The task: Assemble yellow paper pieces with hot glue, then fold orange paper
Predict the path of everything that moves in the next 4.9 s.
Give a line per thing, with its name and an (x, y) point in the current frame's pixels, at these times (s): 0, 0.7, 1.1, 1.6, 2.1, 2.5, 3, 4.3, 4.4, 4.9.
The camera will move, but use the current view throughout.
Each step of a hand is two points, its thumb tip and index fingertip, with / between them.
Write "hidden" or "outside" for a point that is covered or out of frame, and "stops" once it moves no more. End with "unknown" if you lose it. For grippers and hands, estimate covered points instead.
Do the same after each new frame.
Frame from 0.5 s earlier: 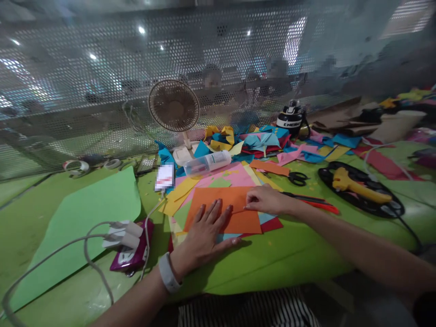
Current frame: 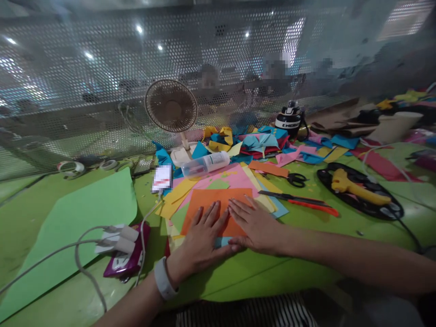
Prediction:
left hand: (234, 249)/(231, 211) (236, 253)/(231, 211) (234, 255)/(229, 211) (212, 263)/(206, 216) (267, 250)/(247, 206) (228, 259)/(214, 215) (208, 223)/(209, 212) (215, 212)/(213, 216) (215, 211)/(212, 215) (237, 239)/(231, 208)
right hand: (229, 243)/(227, 212) (236, 246)/(231, 210) (249, 242)/(242, 205) (250, 243)/(244, 205) (251, 236)/(244, 207) (251, 237)/(244, 207) (236, 218)/(232, 213) (231, 210)/(236, 210) stops

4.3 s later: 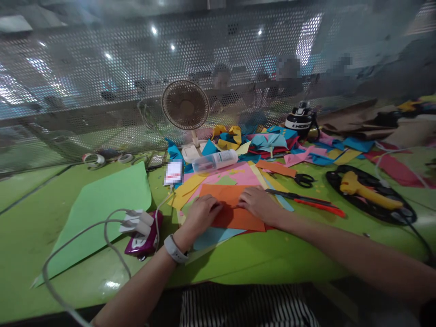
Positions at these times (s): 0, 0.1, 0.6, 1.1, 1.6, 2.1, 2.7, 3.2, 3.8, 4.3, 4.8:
small folded orange paper: (230, 203) (230, 204) (234, 202) (237, 201) (233, 198) (234, 198) (238, 198) (239, 198) (240, 199) (233, 200) (234, 200)
left hand: (223, 205)/(221, 208) (222, 204)/(219, 207) (243, 230)/(238, 202) (243, 234)/(241, 205) (242, 235)/(240, 203) (243, 235)/(237, 202) (243, 234)/(243, 202) (243, 234)/(243, 203) (244, 235)/(244, 204) (245, 235)/(244, 203) (246, 237)/(242, 202)
right hand: (237, 205)/(242, 205) (237, 203)/(242, 204) (237, 203)/(241, 204) (246, 199)/(251, 200) (233, 228)/(233, 202) (234, 223)/(234, 201) (250, 198)/(256, 200) (250, 198)/(259, 200) (257, 198)/(265, 198) (238, 224)/(233, 199) (237, 228)/(236, 198)

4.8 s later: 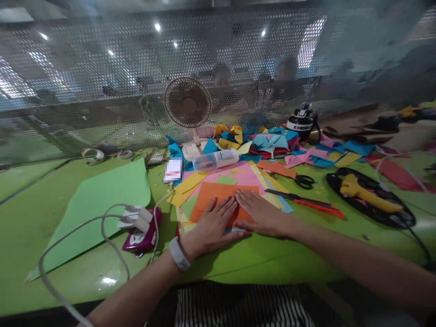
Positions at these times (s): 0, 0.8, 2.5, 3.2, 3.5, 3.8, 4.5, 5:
small folded orange paper: (234, 199) (232, 201) (234, 203) (232, 198) (237, 198) (235, 199) (226, 204) (222, 204)
left hand: (246, 236)/(242, 201) (233, 239)/(231, 202) (219, 242)/(214, 206) (227, 205)/(219, 206) (243, 208)/(233, 215) (244, 209)/(229, 215) (210, 218)/(193, 226) (209, 199)/(202, 215)
right hand: (237, 227)/(236, 198) (241, 230)/(238, 197) (247, 210)/(263, 213) (240, 209)/(255, 211) (241, 208)/(255, 211) (240, 208)/(256, 210) (241, 211)/(256, 210) (241, 213)/(243, 209)

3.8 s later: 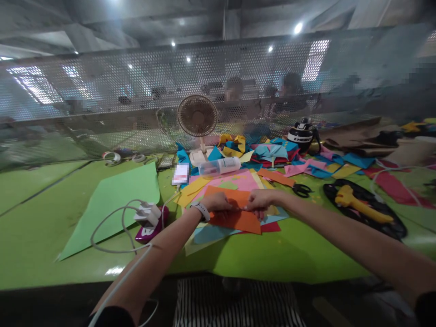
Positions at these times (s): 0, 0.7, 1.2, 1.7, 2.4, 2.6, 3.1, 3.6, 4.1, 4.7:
small folded orange paper: (236, 202) (227, 206) (223, 206) (224, 191) (231, 192) (231, 192) (232, 191) (234, 197) (238, 206) (239, 212)
left hand: (242, 212)/(229, 216) (212, 217)/(196, 224) (212, 200)/(205, 214) (229, 192)/(230, 197) (225, 187)/(220, 174) (225, 189)/(225, 181) (227, 193)/(227, 184) (229, 194)/(230, 191) (231, 197)/(231, 201) (237, 209)/(233, 211)
right hand: (240, 211)/(254, 214) (240, 213)/(254, 214) (240, 215)/(242, 211) (231, 200)/(234, 202) (237, 193)/(237, 197) (237, 191)/(236, 197) (238, 194)/(237, 196) (239, 190)/(240, 194) (241, 189)/(242, 192) (237, 193)/(243, 197)

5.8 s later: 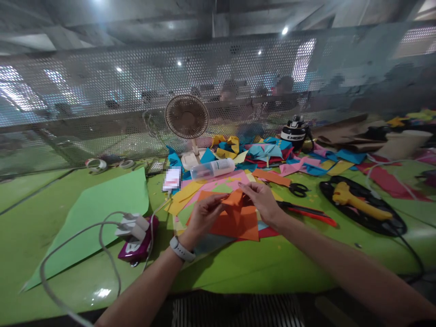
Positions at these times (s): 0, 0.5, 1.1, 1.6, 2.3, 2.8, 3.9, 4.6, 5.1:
small folded orange paper: (234, 203) (231, 203) (229, 199) (229, 200) (231, 209) (231, 210) (232, 217) (232, 221) (233, 224)
left hand: (228, 205)/(229, 198) (228, 202)/(230, 202) (222, 200)/(225, 196) (223, 201)/(226, 198) (220, 205)/(225, 199) (221, 205)/(227, 202) (231, 210)/(228, 216) stops
right hand: (241, 183)/(242, 193) (233, 200)/(231, 198) (236, 195)/(234, 194) (235, 198)/(231, 197) (243, 197)/(238, 194) (243, 196)/(234, 194) (232, 201)/(235, 203) (231, 204)/(235, 206) (230, 207)/(234, 212)

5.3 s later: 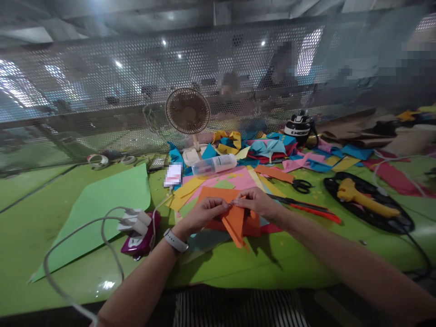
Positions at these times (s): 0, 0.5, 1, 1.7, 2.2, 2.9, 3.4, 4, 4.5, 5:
small folded orange paper: (234, 220) (232, 220) (230, 223) (225, 201) (215, 180) (216, 177) (216, 186) (216, 188) (216, 187) (205, 186)
black-handled scissors: (295, 184) (295, 184) (295, 184) (295, 184) (295, 184) (295, 181) (300, 186) (314, 195) (319, 191) (253, 201)
left hand: (232, 206)/(228, 216) (232, 208)/(224, 218) (231, 210)/(227, 218) (213, 185)/(219, 195) (210, 182)/(211, 178) (210, 181)/(211, 175) (210, 185)/(212, 188) (208, 184)/(210, 193) (208, 184)/(211, 193) (199, 182)/(202, 189)
right hand: (231, 204)/(236, 209) (237, 203)/(245, 211) (235, 204)/(242, 209) (237, 194)/(236, 198) (271, 158)/(270, 165) (302, 183)/(301, 181) (309, 189)/(304, 181) (330, 200)/(323, 193) (328, 194)/(327, 191) (257, 208)/(259, 209)

